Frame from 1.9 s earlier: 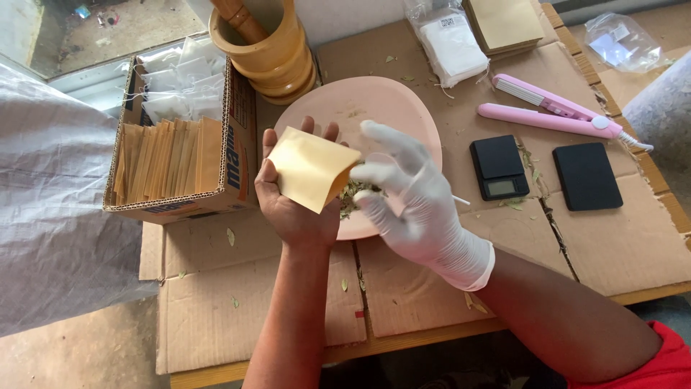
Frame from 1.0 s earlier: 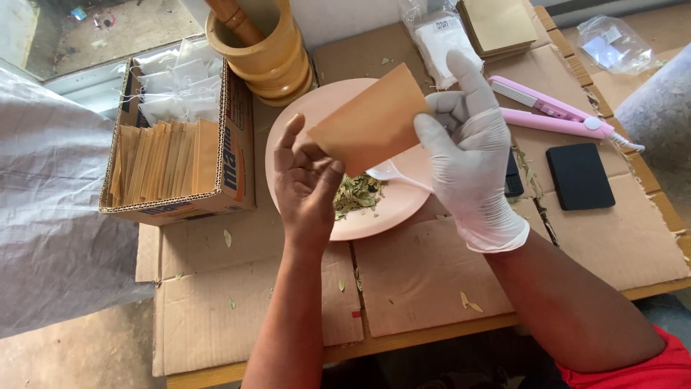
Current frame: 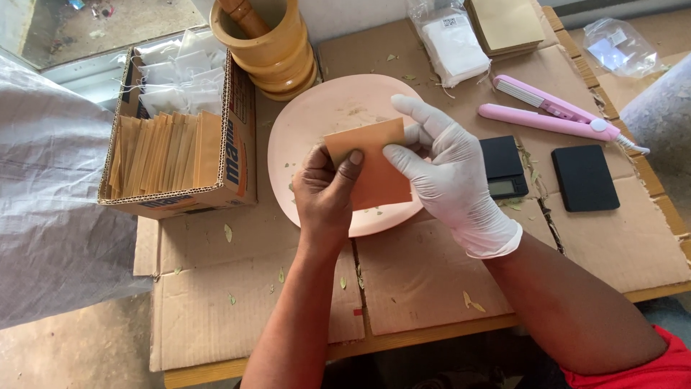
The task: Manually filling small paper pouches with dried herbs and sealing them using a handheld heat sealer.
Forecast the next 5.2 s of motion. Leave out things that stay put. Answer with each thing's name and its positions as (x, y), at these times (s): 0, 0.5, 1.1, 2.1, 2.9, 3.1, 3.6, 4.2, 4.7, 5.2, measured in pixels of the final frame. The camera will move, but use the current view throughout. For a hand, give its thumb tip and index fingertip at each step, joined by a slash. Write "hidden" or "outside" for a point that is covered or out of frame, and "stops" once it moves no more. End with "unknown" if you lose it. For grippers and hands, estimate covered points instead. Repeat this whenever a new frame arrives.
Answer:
brown paper pouch: (370, 163) (369, 156) (372, 152) (373, 154) (374, 158) (371, 158) (386, 169) (394, 176) stops
pink handheld heat sealer: (553, 113) (553, 113) (553, 113) (561, 111) (563, 108) (589, 94) (556, 133) (458, 149) (441, 150) (443, 150)
left hand: (355, 155)/(355, 144) (360, 157)/(360, 143) (361, 155)/(362, 145) (362, 155)/(363, 146) (362, 161)/(360, 150) (365, 158)/(361, 161) (380, 168)/(376, 158) (382, 169)/(373, 182) (380, 169)/(382, 163) (382, 170)/(383, 158)
right hand: (388, 150)/(395, 99) (384, 155)/(394, 97) (388, 148)/(395, 97) (536, 128)/(558, 121) (536, 125)/(552, 89) (556, 112)/(569, 97) (509, 157)/(500, 106) (445, 173)/(437, 126) (441, 170)/(432, 127) (439, 167)/(431, 128)

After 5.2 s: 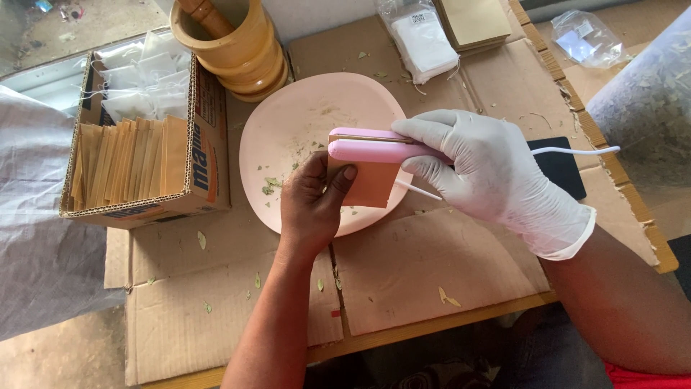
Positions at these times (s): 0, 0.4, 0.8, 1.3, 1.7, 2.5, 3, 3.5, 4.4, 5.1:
pink handheld heat sealer: (399, 148) (400, 148) (400, 148) (400, 147) (401, 148) (402, 148) (402, 151) (398, 161) (406, 161) (405, 160)
left hand: (350, 169)/(351, 157) (349, 168)/(351, 161) (350, 170)/(352, 157) (350, 170)/(351, 161) (350, 169)/(351, 160) (350, 170)/(351, 162) (343, 171)/(337, 138) (344, 171)/(342, 150) (359, 177)/(354, 147) (365, 178)/(365, 166)
right hand: (404, 164)/(394, 126) (405, 163)/(396, 126) (406, 163)/(396, 125) (405, 160)/(397, 126) (404, 161)/(397, 128) (404, 157)/(398, 129) (403, 165)/(398, 132) (401, 177)/(391, 141) (397, 175)/(400, 147) (398, 175)/(402, 143)

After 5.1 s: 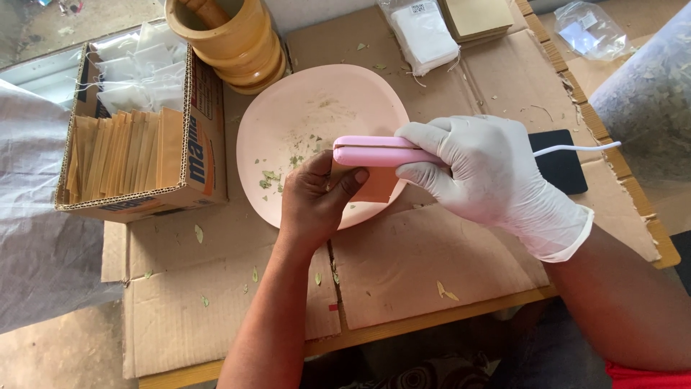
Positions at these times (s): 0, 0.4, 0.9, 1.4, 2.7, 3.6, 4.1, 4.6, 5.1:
left hand: (363, 172)/(363, 159) (361, 170)/(360, 159) (360, 170)/(359, 169) stops

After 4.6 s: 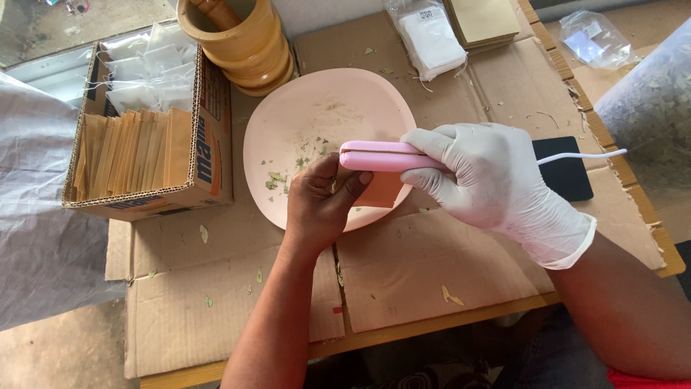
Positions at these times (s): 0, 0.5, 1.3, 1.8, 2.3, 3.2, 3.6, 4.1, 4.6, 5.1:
brown paper pouch: (377, 184) (377, 184) (377, 184) (378, 183) (377, 184) (345, 158) (346, 155) (353, 159) (358, 166) (342, 127)
pink handheld heat sealer: (410, 157) (410, 157) (410, 157) (411, 157) (410, 156) (532, 103) stops
left hand: (366, 172)/(367, 171) (367, 173)/(367, 170) (367, 173)/(367, 168) (368, 173)/(368, 168) (368, 172)/(369, 169) (332, 152)/(340, 142) (333, 151)/(338, 139) (340, 150)/(339, 143) (347, 135)/(344, 116) (309, 95)/(309, 79)
right hand: (403, 172)/(404, 140) (401, 172)/(403, 138) (402, 172)/(405, 141) (403, 172)/(406, 140) (404, 173)/(405, 139) (508, 111)/(535, 108) (439, 133)/(424, 109) (391, 172)/(384, 164) (391, 173)/(377, 164) (397, 149)/(397, 109)

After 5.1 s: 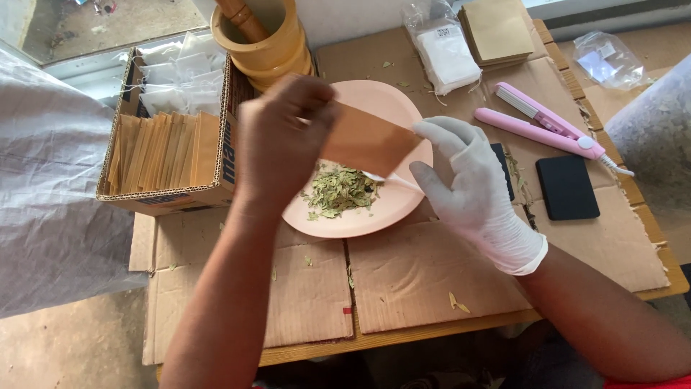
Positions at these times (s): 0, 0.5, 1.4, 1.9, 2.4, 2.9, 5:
brown paper pouch: (363, 138) (276, 115) (156, 114) (185, 139) (200, 140) (206, 138) (211, 142)
left hand: (334, 108)/(336, 93) (217, 95)/(212, 59) (123, 133)/(119, 118) (168, 161)/(170, 162) (192, 168)/(192, 169) (196, 169)/(199, 171) unknown
right hand: (412, 160)/(415, 123) (405, 171)/(404, 137) (408, 174)/(399, 147) (410, 174)/(401, 148) (406, 173)/(399, 147) (394, 170)/(393, 137) unknown

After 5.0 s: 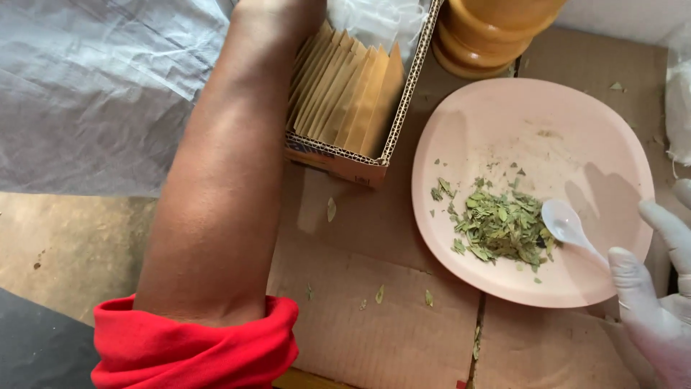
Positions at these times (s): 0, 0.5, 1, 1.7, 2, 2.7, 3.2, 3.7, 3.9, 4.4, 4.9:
small white tea bag: hidden hidden outside (566, 151) (577, 168) (655, 232) (634, 271) (591, 303) (581, 294) (588, 296) (551, 280)

